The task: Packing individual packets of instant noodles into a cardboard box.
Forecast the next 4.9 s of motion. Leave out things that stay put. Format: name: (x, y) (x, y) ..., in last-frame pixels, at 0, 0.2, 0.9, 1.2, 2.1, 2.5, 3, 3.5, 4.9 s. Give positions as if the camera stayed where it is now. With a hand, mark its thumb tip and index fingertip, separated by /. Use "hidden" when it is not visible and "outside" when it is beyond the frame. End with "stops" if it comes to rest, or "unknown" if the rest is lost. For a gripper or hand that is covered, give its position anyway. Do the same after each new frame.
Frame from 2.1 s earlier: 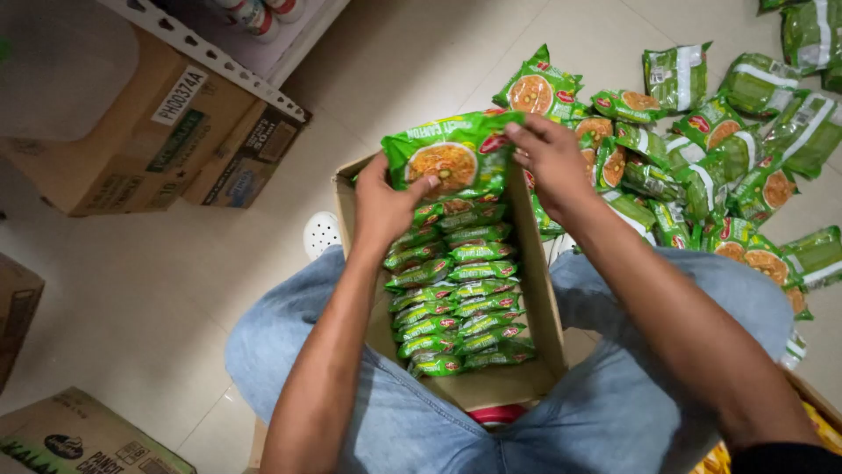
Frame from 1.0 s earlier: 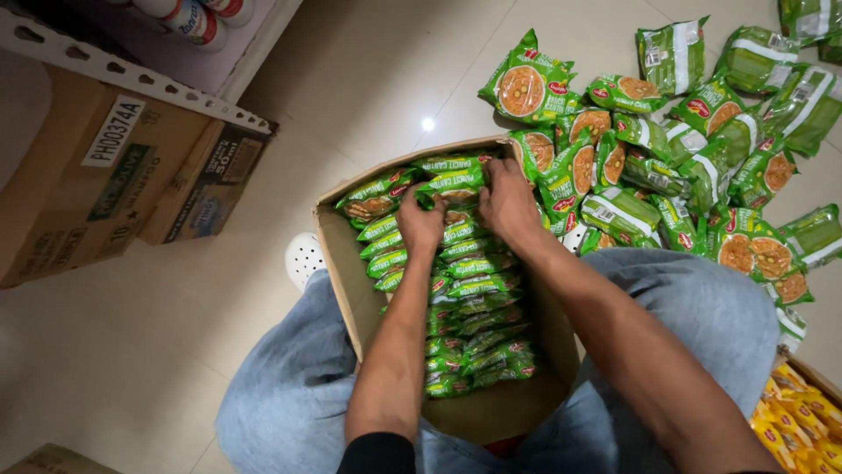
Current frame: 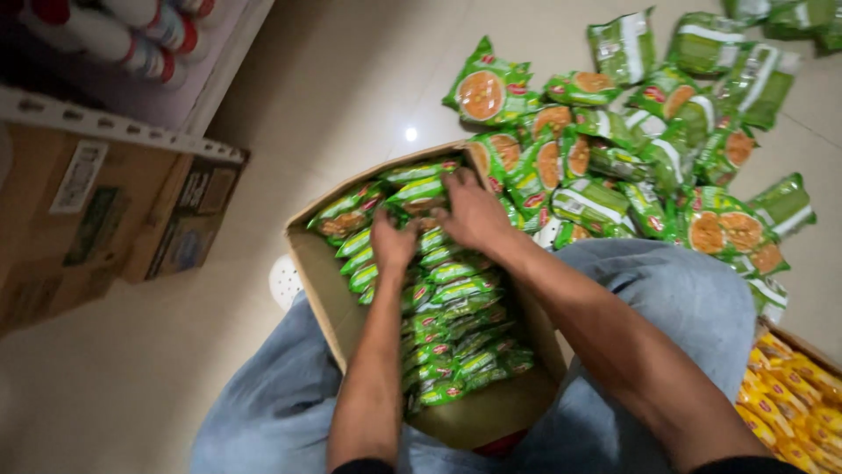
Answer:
green instant noodle packet: (539, 170) (539, 170) (539, 170) (542, 178) (517, 138) (370, 235) (344, 216) (348, 222) (342, 230)
left hand: (415, 218)/(392, 207) (418, 238)/(416, 234) (535, 178)/(528, 156) (541, 187)/(522, 178) (469, 172)/(475, 163) (331, 244)/(332, 212) (276, 256)/(270, 227) (257, 239)/(277, 239) (232, 237)/(254, 233)
right hand: (436, 213)/(447, 170) (435, 226)/(436, 163) (581, 188)/(560, 200) (550, 200)/(547, 197) (545, 139)/(534, 131) (397, 234)/(392, 213) (406, 219)/(396, 205) (405, 199)/(396, 187) (428, 177)/(417, 175)

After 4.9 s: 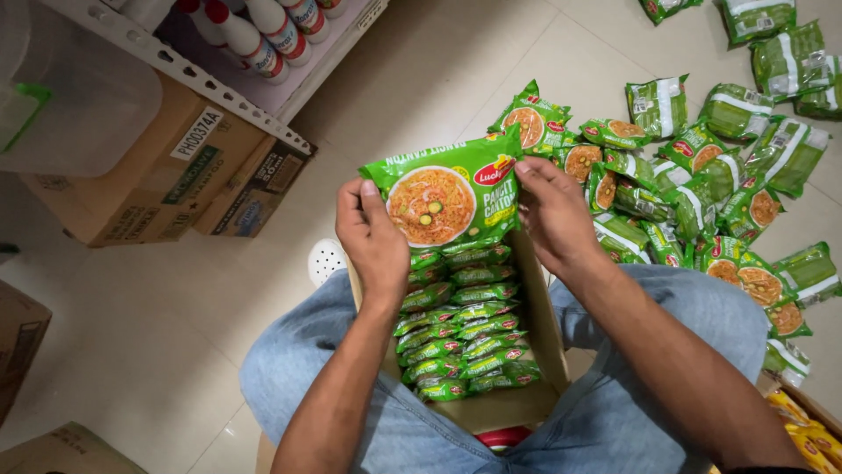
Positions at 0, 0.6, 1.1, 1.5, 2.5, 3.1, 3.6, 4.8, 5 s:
green instant noodle packet: (445, 200) (437, 209) (455, 207) (442, 223) (446, 219) (458, 226) (452, 231) (425, 217) (427, 219)
left hand: (367, 185)/(380, 187) (351, 191)/(366, 197) (365, 193)/(376, 193) (359, 191)/(372, 191) (370, 190)/(383, 200) (385, 184)/(400, 214) (376, 178)/(409, 184) (414, 232)/(406, 208) (418, 230)/(412, 209)
right hand: (524, 168)/(513, 166) (518, 169)/(508, 170) (538, 155)/(531, 155) (504, 191)/(477, 189) (518, 173)/(493, 187) (535, 162)/(501, 169) (537, 162)/(491, 164) (441, 222)/(454, 186) (440, 226)/(449, 196)

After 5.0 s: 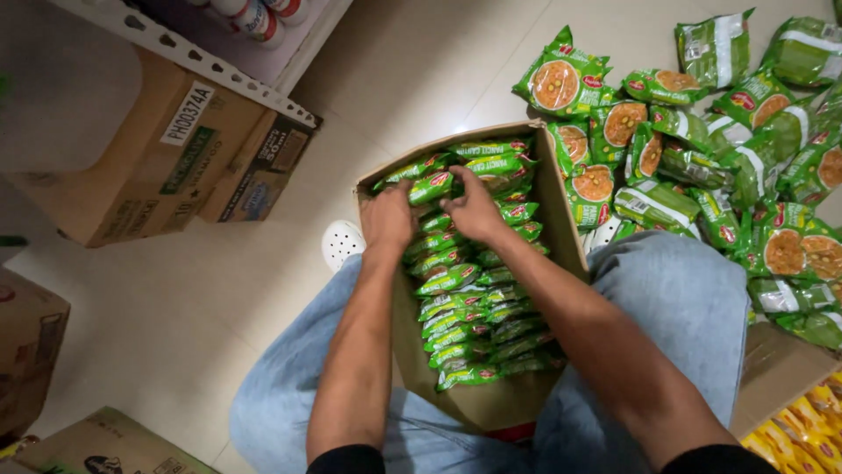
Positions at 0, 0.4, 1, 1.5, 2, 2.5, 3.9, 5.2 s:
green instant noodle packet: (432, 192) (428, 194) (429, 193) (405, 200) (380, 208) (380, 208) (380, 208) hidden
green instant noodle packet: (655, 208) (655, 208) (655, 208) (655, 208) (655, 208) (657, 220) (429, 220) (444, 206)
left hand: (416, 210)/(409, 186) (419, 209)/(403, 186) (417, 210)/(399, 184) (488, 164)/(469, 142) (654, 185)/(641, 174) (662, 250)/(663, 202) (422, 251)/(405, 199) (380, 222)/(366, 185)
right hand: (441, 203)/(450, 168) (450, 202)/(449, 171) (451, 211)/(446, 173) (507, 142)/(517, 96) (684, 211)/(679, 215) (669, 229)/(662, 231) (458, 171)/(453, 152) (504, 128)/(494, 125)

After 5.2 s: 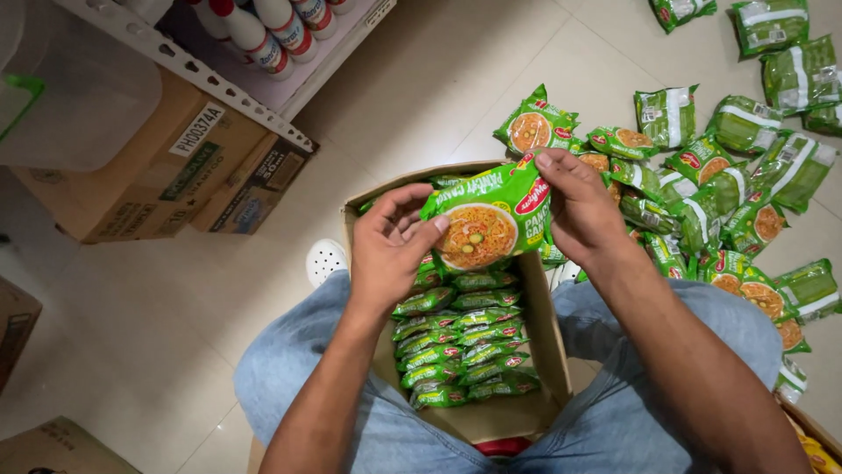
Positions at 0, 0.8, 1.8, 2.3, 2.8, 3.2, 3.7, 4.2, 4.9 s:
green instant noodle packet: (489, 217) (473, 212) (462, 221) (454, 220) (452, 220) (454, 219) (444, 206) (427, 194) (463, 221)
left hand: (440, 223)/(429, 192) (404, 198)/(405, 189) (447, 219)/(432, 195) (439, 220)/(423, 195) (438, 220)/(424, 196) (439, 220)/(425, 196) (417, 208)/(408, 187) (397, 199)/(386, 182) (429, 212)/(419, 188)
right hand: (544, 159)/(535, 156) (531, 165)/(528, 155) (525, 169)/(515, 157) (520, 173)/(515, 165) (518, 173)/(514, 163) (531, 168)/(536, 154) (509, 187)/(512, 167) (505, 193)/(505, 171) (489, 215)/(486, 191)

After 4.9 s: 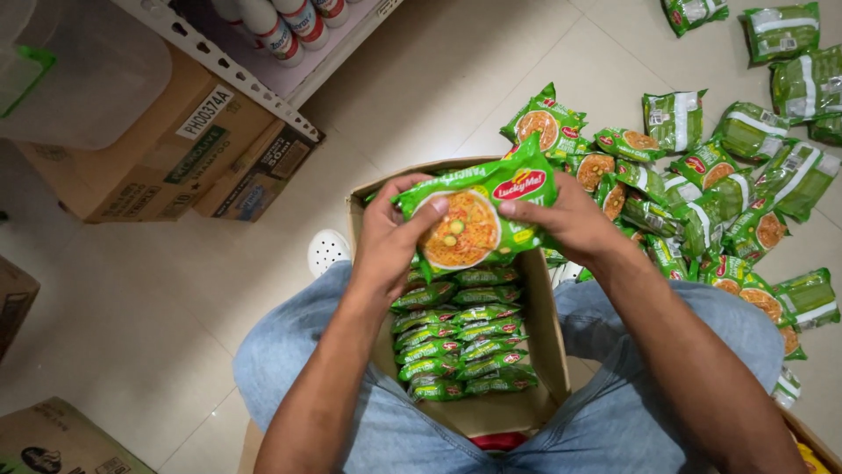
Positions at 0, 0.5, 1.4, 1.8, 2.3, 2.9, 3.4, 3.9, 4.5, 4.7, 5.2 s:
green instant noodle packet: (476, 215) (491, 198) (494, 192) (488, 195) (484, 199) (476, 213) (480, 227) (480, 226) (464, 219) stops
left hand: (443, 204)/(432, 181) (415, 193)/(419, 189) (419, 197)/(421, 190) (409, 187)/(413, 183) (441, 199)/(429, 171) (459, 213)/(442, 194) (468, 229)/(459, 216) (464, 225)/(458, 213) (488, 216)/(475, 194) (562, 199)/(556, 180) (562, 245)/(530, 232)
right hand: (502, 211)/(499, 186) (516, 190)/(511, 174) (532, 178)/(520, 161) (525, 183)/(514, 164) (526, 187)/(516, 169) (502, 213)/(518, 192) (484, 243)/(513, 214) (489, 241)/(510, 215) (517, 217)/(516, 190) (738, 169)/(710, 139) (619, 239)/(604, 243)

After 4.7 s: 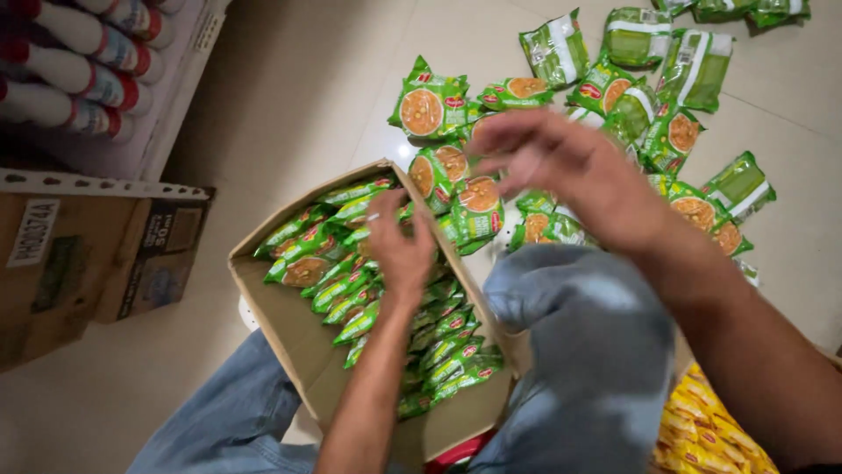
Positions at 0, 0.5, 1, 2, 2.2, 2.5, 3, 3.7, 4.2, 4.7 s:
green instant noodle packet: (476, 207) (476, 202) (474, 199) (248, 294) (239, 296) (242, 283) (187, 298) (142, 333) (245, 344) (238, 329)
left hand: (417, 210)/(402, 193) (478, 221)/(443, 220) (492, 216)/(459, 211) (145, 294)/(156, 291) (142, 306)/(159, 290) (163, 306)/(163, 294) (88, 325)/(87, 309) (155, 352)/(159, 328) (191, 363)/(183, 338) (131, 334)/(117, 307)
right hand: (517, 166)/(488, 132) (524, 199)/(516, 205) (499, 215)/(489, 213) (304, 232)/(295, 229) (303, 217)/(287, 221) (309, 202)/(290, 203) (273, 217)/(240, 211) (251, 315)/(222, 220) (286, 336)/(278, 309) (273, 309)/(268, 287)

